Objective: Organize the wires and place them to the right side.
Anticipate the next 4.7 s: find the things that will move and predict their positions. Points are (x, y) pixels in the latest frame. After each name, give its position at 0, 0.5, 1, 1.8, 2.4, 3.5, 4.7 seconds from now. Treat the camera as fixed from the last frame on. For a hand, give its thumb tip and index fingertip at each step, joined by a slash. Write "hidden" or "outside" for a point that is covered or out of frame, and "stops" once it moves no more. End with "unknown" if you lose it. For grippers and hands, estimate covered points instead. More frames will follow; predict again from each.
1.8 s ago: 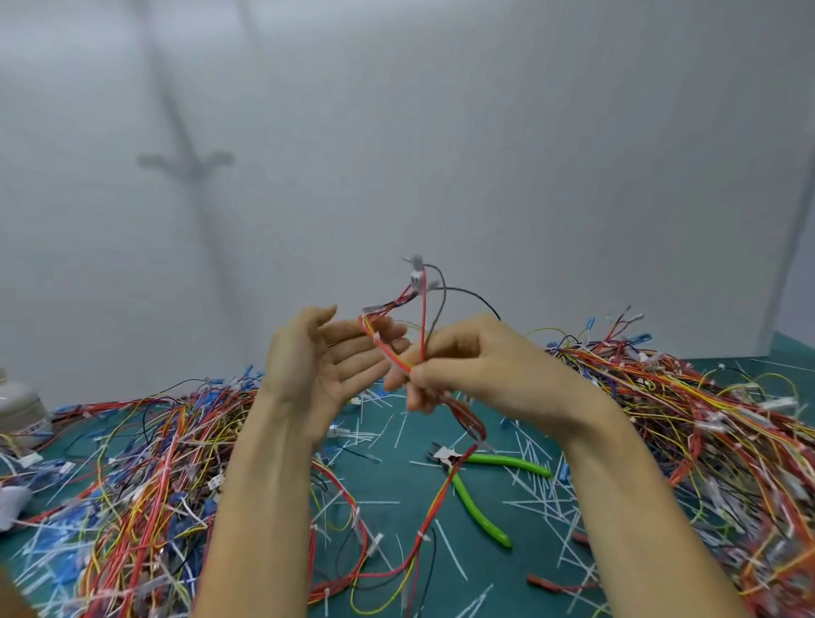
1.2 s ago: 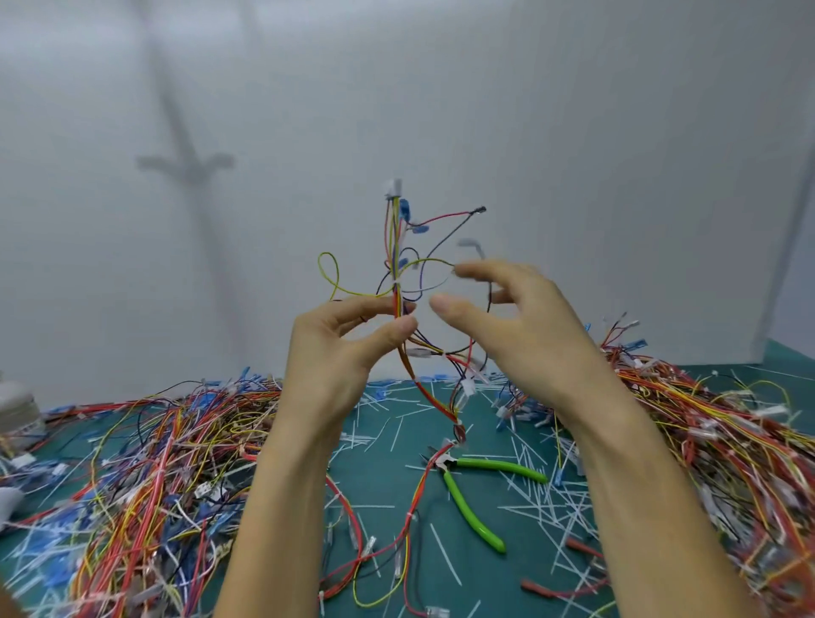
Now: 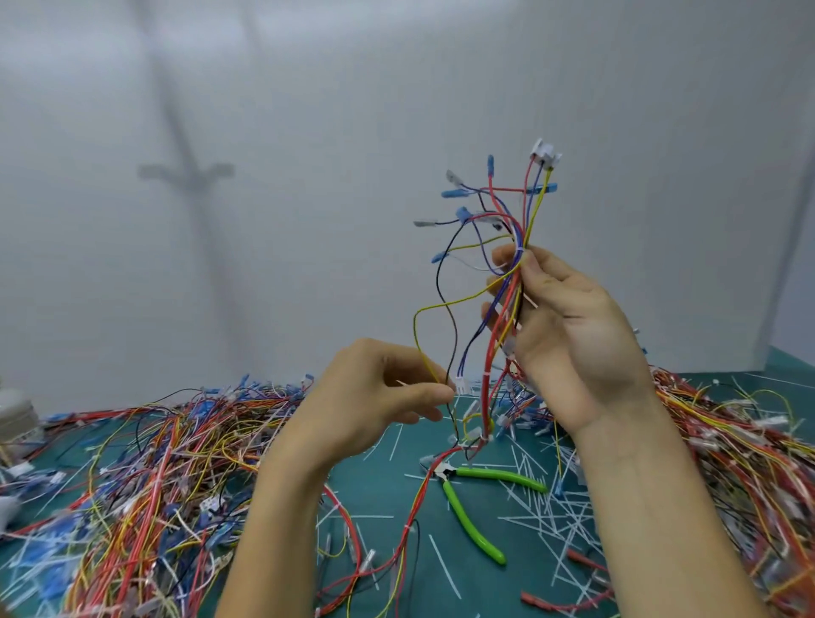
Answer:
multicolored wire harness: (503, 319) (518, 317) (499, 317) (394, 342) (467, 342) (506, 316) (655, 283)
left hand: (448, 388)/(448, 391) (361, 303)/(370, 317) (403, 319)/(411, 331) (375, 304)/(342, 267) (455, 429)/(442, 422) (377, 326)/(406, 318) (592, 398)/(599, 394)
right hand: (521, 259)/(497, 251) (533, 260)/(510, 254) (509, 261)/(498, 257) (403, 387)/(408, 378) (461, 288)/(454, 291) (536, 262)/(518, 263) (646, 160)/(623, 183)

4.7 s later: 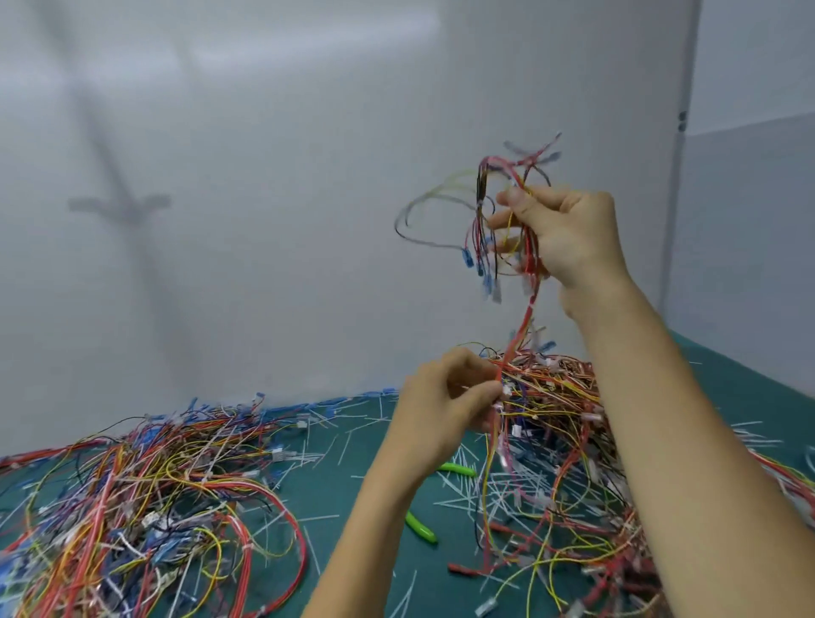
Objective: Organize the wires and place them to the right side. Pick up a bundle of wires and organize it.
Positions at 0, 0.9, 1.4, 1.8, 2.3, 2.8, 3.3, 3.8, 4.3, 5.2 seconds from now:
multicolored wire harness: (527, 287) (544, 370) (537, 366) stops
multicolored wire harness: hidden hidden hidden (126, 489) (119, 372) (328, 391) (403, 332) (493, 326) (484, 314) (471, 324)
left hand: (491, 386)/(494, 382) (288, 405)/(279, 408) (138, 480)/(120, 480) (136, 481)/(109, 470) (57, 334)/(68, 323) (333, 384)/(343, 368) (280, 498)/(280, 462) (225, 518)/(246, 488) (364, 484)/(355, 486) (376, 516)/(372, 502)
right hand: (509, 190)/(496, 207) (416, 319)/(424, 295) (284, 447)/(278, 451) (281, 489)/(275, 495) (271, 502)/(267, 507) (332, 333)/(311, 362) (404, 293)/(381, 303) (494, 268)/(463, 279) (487, 245)/(459, 248) (476, 254)/(455, 248)

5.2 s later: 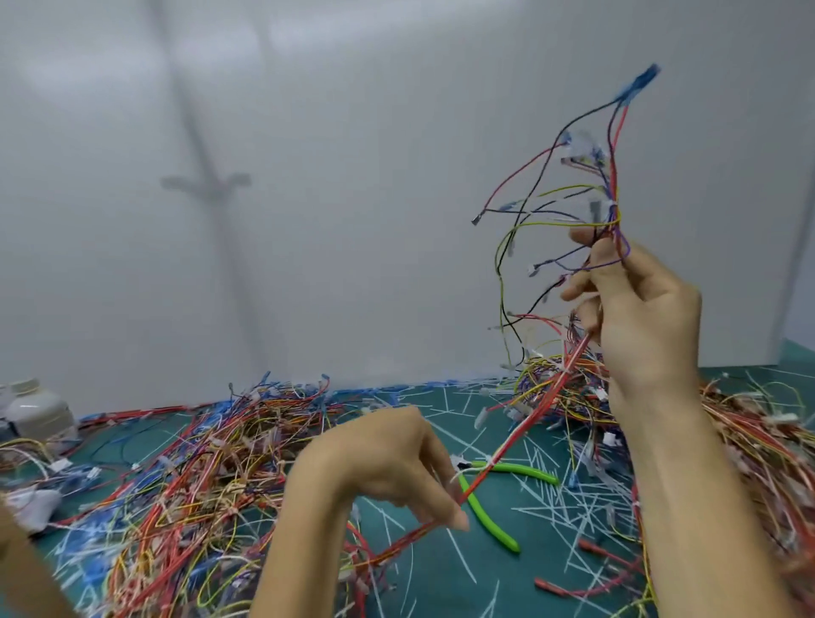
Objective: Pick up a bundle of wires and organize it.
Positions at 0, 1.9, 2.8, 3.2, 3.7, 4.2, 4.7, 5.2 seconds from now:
multicolored wire harness: (592, 319) (431, 334) (470, 353) (457, 387) (453, 371) (491, 362) (569, 331) (458, 340)
left hand: (470, 521)/(461, 504) (336, 320)/(328, 278) (310, 429)/(320, 431) (313, 424)/(322, 422) (401, 287)/(423, 323) (443, 385)/(420, 363) (370, 397)/(367, 397) (417, 265)/(425, 265)
right hand: (603, 237)/(575, 229) (418, 327)/(426, 312) (459, 335)/(472, 327) (444, 388)/(433, 354) (456, 346)/(444, 338) (499, 278)/(502, 311) (598, 254)/(583, 275) (453, 312)/(452, 325)

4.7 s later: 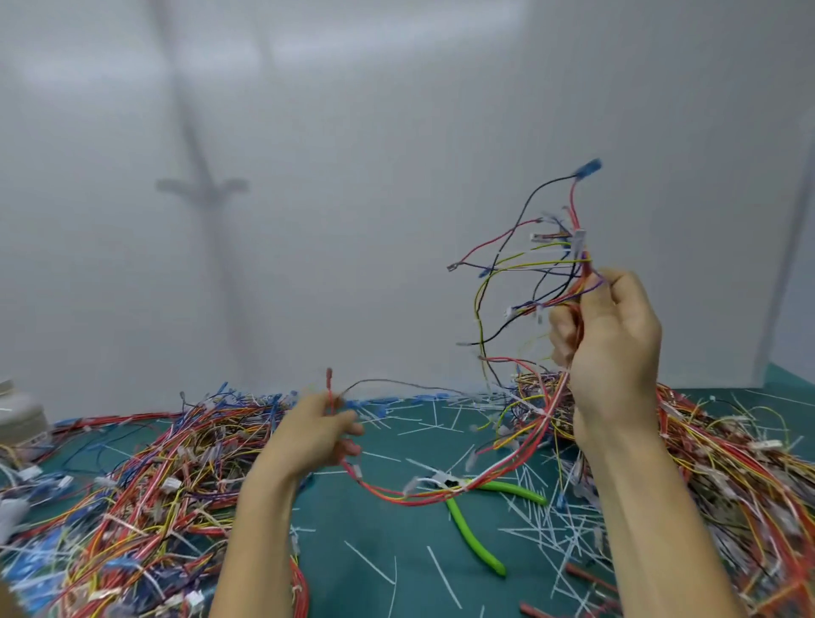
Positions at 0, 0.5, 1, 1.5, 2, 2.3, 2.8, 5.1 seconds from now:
multicolored wire harness: (560, 350) (450, 357) (406, 357) (425, 342) (458, 331) (483, 327) (490, 333) (312, 293)
left hand: (358, 410)/(355, 411) (410, 280)/(419, 280) (399, 323)/(407, 321) (406, 294)/(412, 278) (343, 274)/(322, 257) (421, 353)/(427, 333) (370, 331)/(396, 339) (239, 295)/(244, 302)
right hand: (592, 276)/(576, 296) (446, 329)/(444, 342) (396, 356)/(396, 333) (417, 326)/(404, 301) (453, 304)/(432, 284) (478, 298)/(460, 272) (492, 305)/(477, 275) (413, 352)/(394, 362)

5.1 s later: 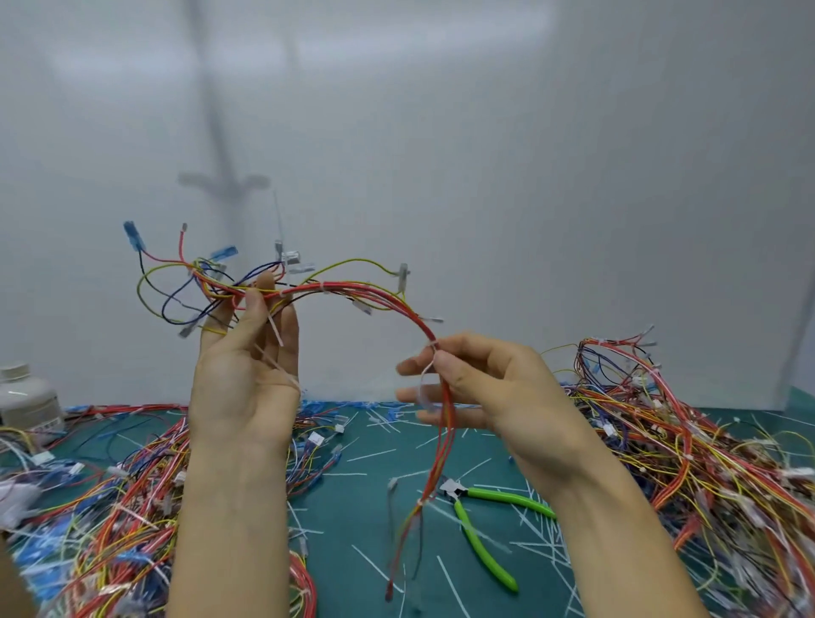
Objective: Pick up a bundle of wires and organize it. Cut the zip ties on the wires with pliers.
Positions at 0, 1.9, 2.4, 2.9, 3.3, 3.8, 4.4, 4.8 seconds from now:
multicolored wire harness: (337, 293) hidden (330, 367) (387, 372) (413, 356) (447, 382) (436, 366) (427, 361)
green-handled cutting pliers: (484, 513) (484, 513) (467, 487) (518, 333) (530, 338) (501, 333) hidden hidden
right hand: (436, 358)/(418, 367) (501, 462)/(476, 446) (481, 461)/(473, 441) (529, 311)/(504, 304) (478, 323)/(460, 319) (446, 328)/(457, 347) (478, 310)/(472, 338) (464, 323)/(449, 409)

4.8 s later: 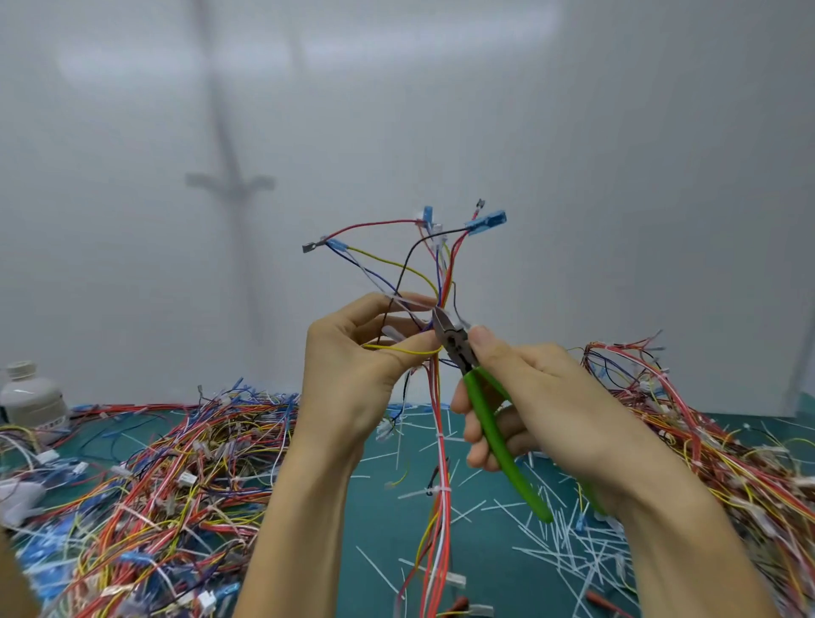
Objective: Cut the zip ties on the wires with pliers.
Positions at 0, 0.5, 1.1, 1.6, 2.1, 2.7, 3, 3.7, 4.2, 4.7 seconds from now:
multicolored wire harness: (433, 363) (439, 362) (442, 361) (441, 362) (443, 364) (439, 363) (415, 361) (448, 373) (447, 377) (436, 356)
green-handled cutting pliers: (486, 389) (487, 394) (481, 391) (484, 388) (484, 388) (484, 387) (504, 369) (502, 348) (498, 358) (466, 341)
left hand: (446, 333)/(438, 305) (451, 330)/(443, 296) (454, 331)/(448, 295) (457, 329)/(446, 282) (457, 332)/(448, 287) (451, 333)/(433, 279) (417, 325)/(400, 317) (439, 376)/(452, 356) (433, 351)/(435, 358) (397, 336)/(394, 326)
right hand: (470, 325)/(455, 412) (472, 323)/(446, 417) (469, 322)/(438, 411) (472, 321)/(446, 411) (475, 321)/(444, 411) (478, 318)/(452, 411) (443, 351)/(451, 379) (447, 346)/(450, 345) (443, 347)/(454, 362) (469, 326)/(474, 389)

